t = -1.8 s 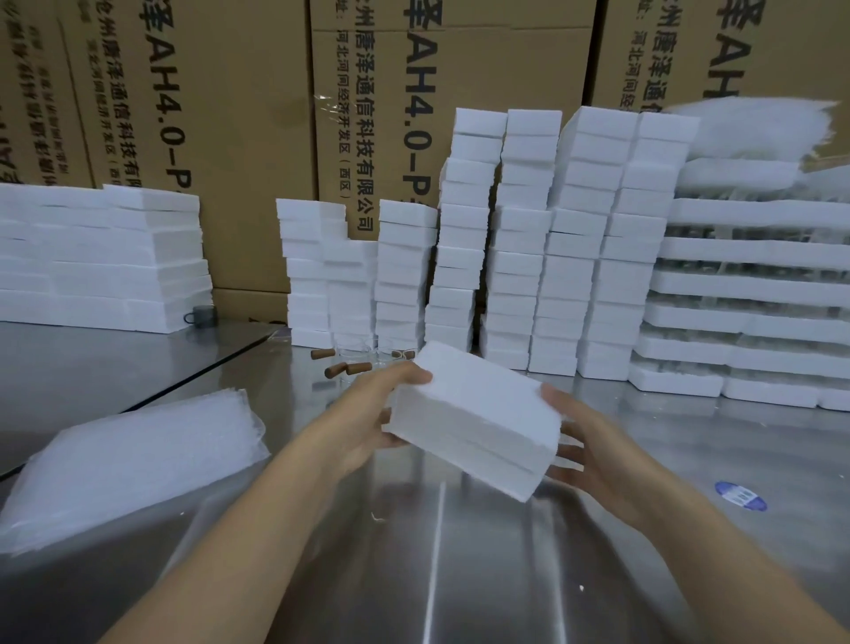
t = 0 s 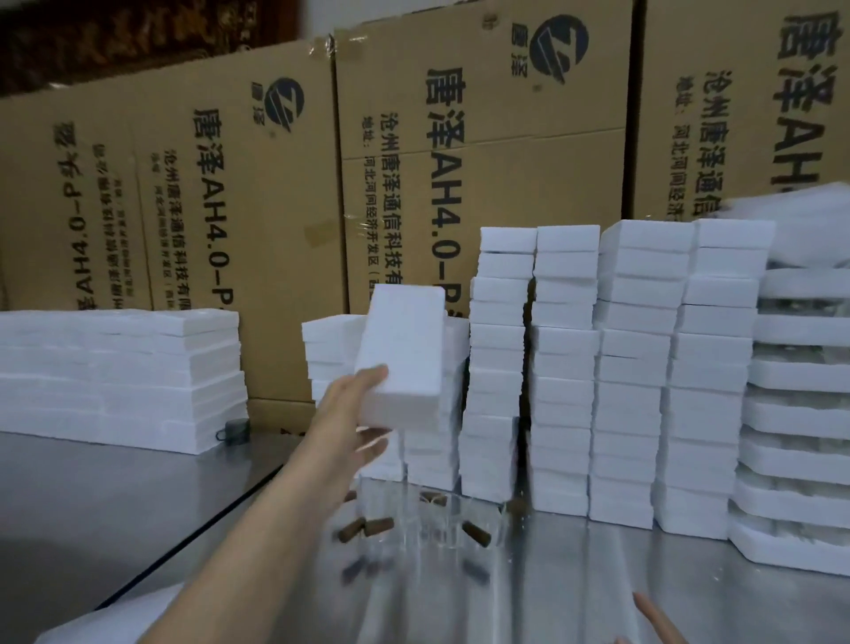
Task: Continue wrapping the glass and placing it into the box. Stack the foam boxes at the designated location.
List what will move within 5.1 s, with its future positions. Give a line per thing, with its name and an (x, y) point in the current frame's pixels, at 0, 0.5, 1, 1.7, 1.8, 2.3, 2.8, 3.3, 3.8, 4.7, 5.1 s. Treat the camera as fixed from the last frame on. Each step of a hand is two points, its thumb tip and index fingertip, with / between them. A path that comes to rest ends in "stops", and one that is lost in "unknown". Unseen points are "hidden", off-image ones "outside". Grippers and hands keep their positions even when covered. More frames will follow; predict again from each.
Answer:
white foam box lid: (372, 365) (372, 365) (372, 365) (372, 365) (372, 365) (372, 365) (372, 365) (372, 365) (372, 365) (435, 460) (474, 518)
white foam box base: (380, 384) (380, 384) (380, 384) (380, 384) (380, 384) (380, 384) (380, 384) (380, 384) (380, 384) (440, 464) (519, 568)

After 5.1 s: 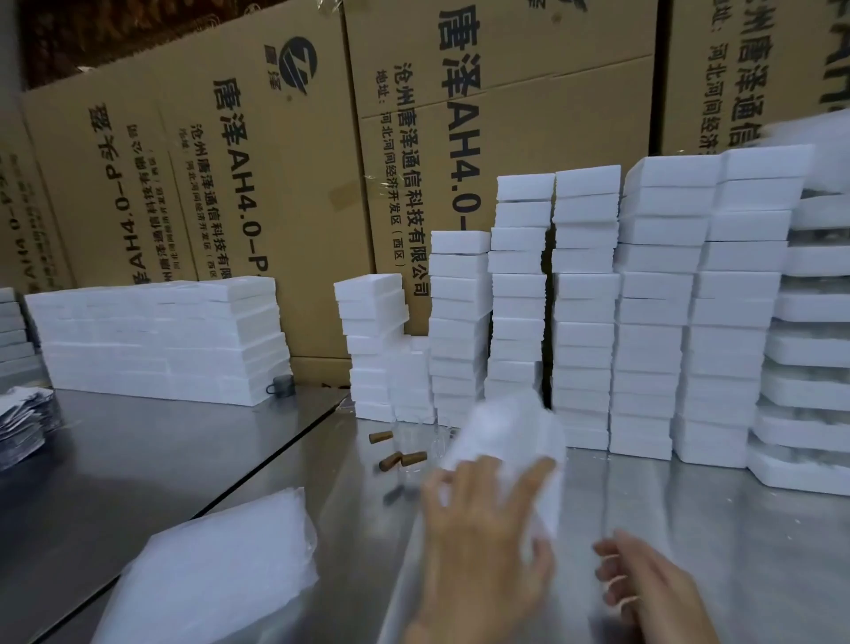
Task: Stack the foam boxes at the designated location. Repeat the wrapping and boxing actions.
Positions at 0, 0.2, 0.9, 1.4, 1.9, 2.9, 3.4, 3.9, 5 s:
white foam box lid: (498, 451) (613, 539) (649, 589) (671, 589) (731, 592) outside stops
white foam box base: (531, 478) (662, 577) outside outside outside outside stops
bubble wrap bag: (212, 564) (212, 564) (212, 564) (212, 564) (188, 587) (459, 603) (443, 593) (422, 609) (422, 609)
glass cup with wooden handle: (511, 453) (511, 453) (511, 453) (511, 453) (511, 453) (511, 453) (511, 453) (511, 453) (539, 472)
left hand: (542, 558)/(547, 465) outside/(666, 641) (586, 556)/(625, 573) (487, 492)/(526, 497) (306, 521)/(302, 503) (532, 571)/(516, 580) (519, 583)/(508, 532) (549, 601)/(533, 537) (552, 605)/(535, 543)

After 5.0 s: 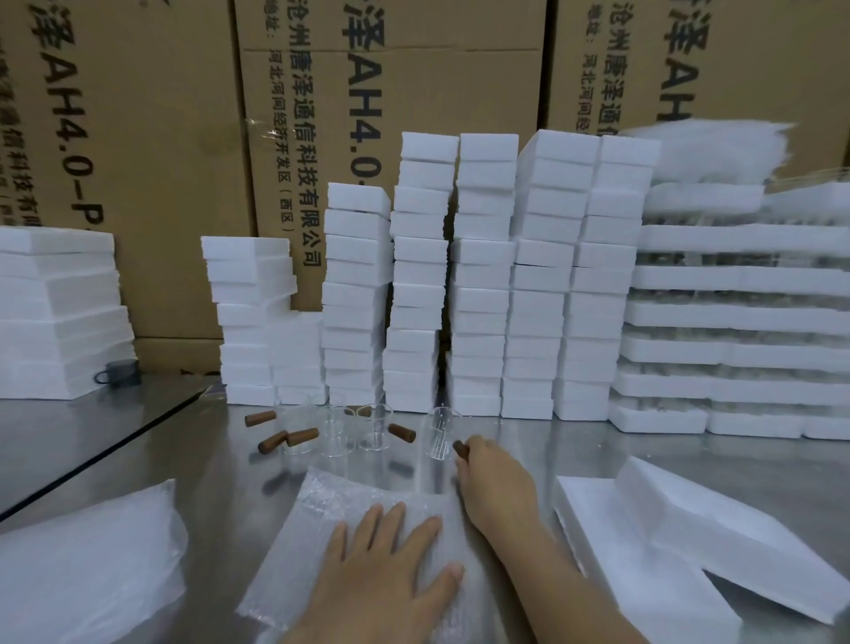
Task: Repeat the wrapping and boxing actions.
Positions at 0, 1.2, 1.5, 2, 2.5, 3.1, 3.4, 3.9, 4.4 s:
glass cup with wooden handle: (442, 436) (509, 430) (527, 425) (512, 436) (488, 459) (494, 461) (492, 473) (487, 474) (432, 485)
left hand: (463, 559)/(442, 503) (498, 476)/(540, 487) (510, 470)/(539, 472) (549, 484)/(461, 407) (531, 484)/(466, 415) (484, 463)/(481, 481) (450, 461)/(516, 494) (445, 456)/(513, 512) (405, 455)/(434, 550)
right hand: (460, 447)/(468, 455) (506, 498)/(512, 480) (517, 485)/(502, 485) (508, 485)/(494, 511) (514, 489)/(523, 532) (520, 485)/(504, 477) (496, 494)/(474, 520) (525, 476)/(514, 477) (457, 531)/(437, 541)

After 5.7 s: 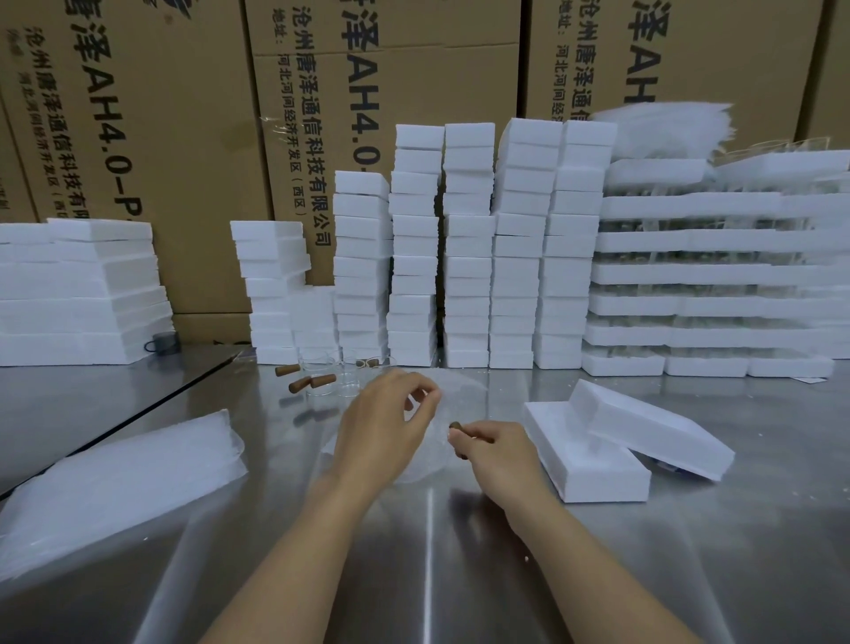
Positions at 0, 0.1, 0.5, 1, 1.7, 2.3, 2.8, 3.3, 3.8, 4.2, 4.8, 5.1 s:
bubble wrap bag: (418, 425) (420, 413) (430, 372) (444, 383) (459, 409) (424, 375) (444, 387) (451, 416) (446, 423) (430, 406) stops
glass cup with wooden handle: (422, 416) (426, 411) (435, 390) (423, 385) (428, 395) (411, 375) (422, 397) (430, 426) (422, 425) (423, 406) (431, 420) (436, 419)
left hand: (436, 388)/(438, 397) (449, 393)/(451, 401) (378, 350)/(364, 321) (436, 392)/(421, 355) (439, 390)/(438, 374) (392, 351)/(400, 357) (417, 373)/(394, 372) (441, 408)/(437, 411) (428, 397)/(432, 412) (427, 382)/(433, 392) (444, 409)/(441, 387) (453, 418)/(447, 385)
right hand: (452, 424)/(447, 436) (454, 421)/(450, 435) (458, 423)/(455, 423) (449, 422)/(439, 417) (451, 438)/(438, 433) (421, 438)/(424, 428) (474, 405)/(484, 394) (458, 407)/(468, 401) (457, 415)/(464, 405) (453, 414)/(437, 406) (461, 399)/(468, 399) (454, 413)/(444, 416)

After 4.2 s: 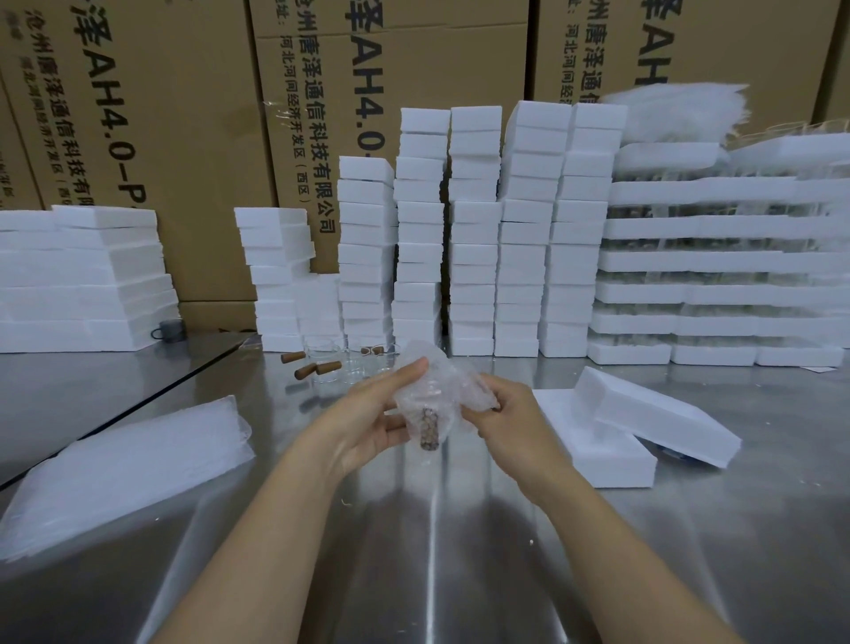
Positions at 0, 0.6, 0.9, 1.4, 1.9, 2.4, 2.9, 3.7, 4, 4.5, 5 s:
white foam box base: (595, 442) (595, 442) (595, 442) (595, 442) (595, 442) (595, 442) (488, 421) (448, 442) (450, 443) (445, 441) (442, 447)
bubble wrap bag: (436, 392) (436, 397) (440, 395) (443, 400) (445, 407) (427, 400) (386, 365) (439, 392) (444, 402) (441, 405) (435, 409)
glass cup with wooden handle: (429, 392) (436, 406) (442, 405) (446, 408) (444, 411) (422, 401) (384, 372) (434, 395) (437, 402) (425, 404) (423, 408)
left hand: (433, 368)/(438, 378) (450, 395)/(446, 374) (459, 404)/(453, 371) (465, 403)/(453, 372) (466, 403)/(467, 376) (452, 410)/(432, 379) (385, 357)/(381, 357) (451, 415)/(434, 373) (453, 423)/(444, 383) (434, 423)/(436, 385) (417, 415)/(434, 388)
right hand: (459, 401)/(443, 392) (467, 385)/(474, 386) (460, 399)/(450, 402) (470, 396)/(469, 397) (462, 394)/(442, 403) (474, 401)/(476, 375) (486, 444)/(457, 401) (480, 451)/(470, 441) (478, 450)/(470, 442) (479, 451)/(474, 446) (466, 416)/(465, 406)

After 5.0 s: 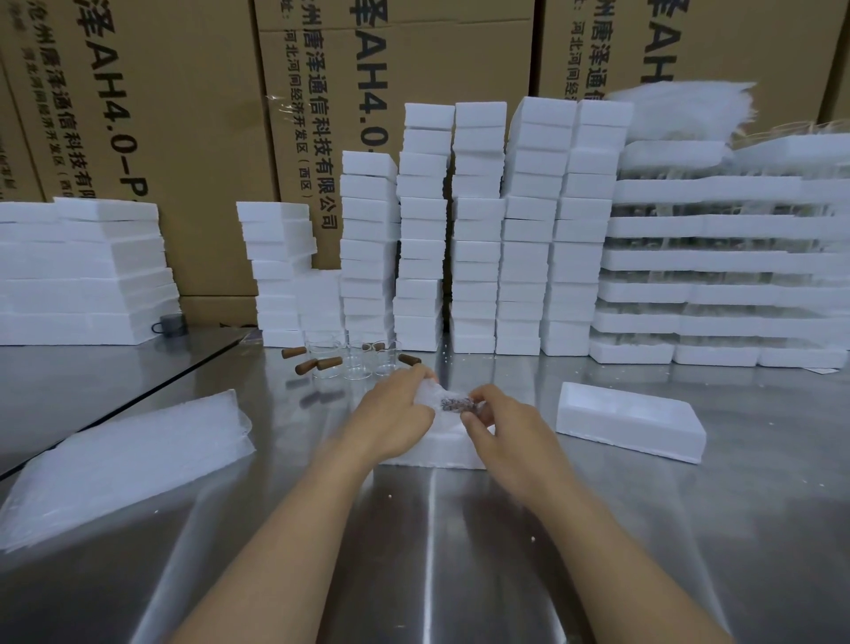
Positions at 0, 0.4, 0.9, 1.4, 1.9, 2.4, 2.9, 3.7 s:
white foam box lid: (631, 421) (631, 421) (631, 421) (631, 421) (631, 421) (626, 411) (507, 335) (447, 394)
bubble wrap bag: (438, 404) (435, 408) (421, 413) (427, 415) (426, 414) (423, 422) stops
left hand: (418, 411)/(436, 384) (416, 405)/(436, 388) (405, 354)/(426, 340) (411, 393)/(423, 375) (452, 408)/(424, 381) (380, 351)/(402, 358) (394, 343)/(405, 335) (395, 366)/(391, 375)
right hand: (468, 412)/(467, 402) (462, 412)/(467, 423) (456, 420)/(459, 419) (456, 416)/(463, 419) (468, 410)/(473, 411) (573, 418)/(580, 409) (505, 347)/(518, 348) (518, 385)/(520, 426)

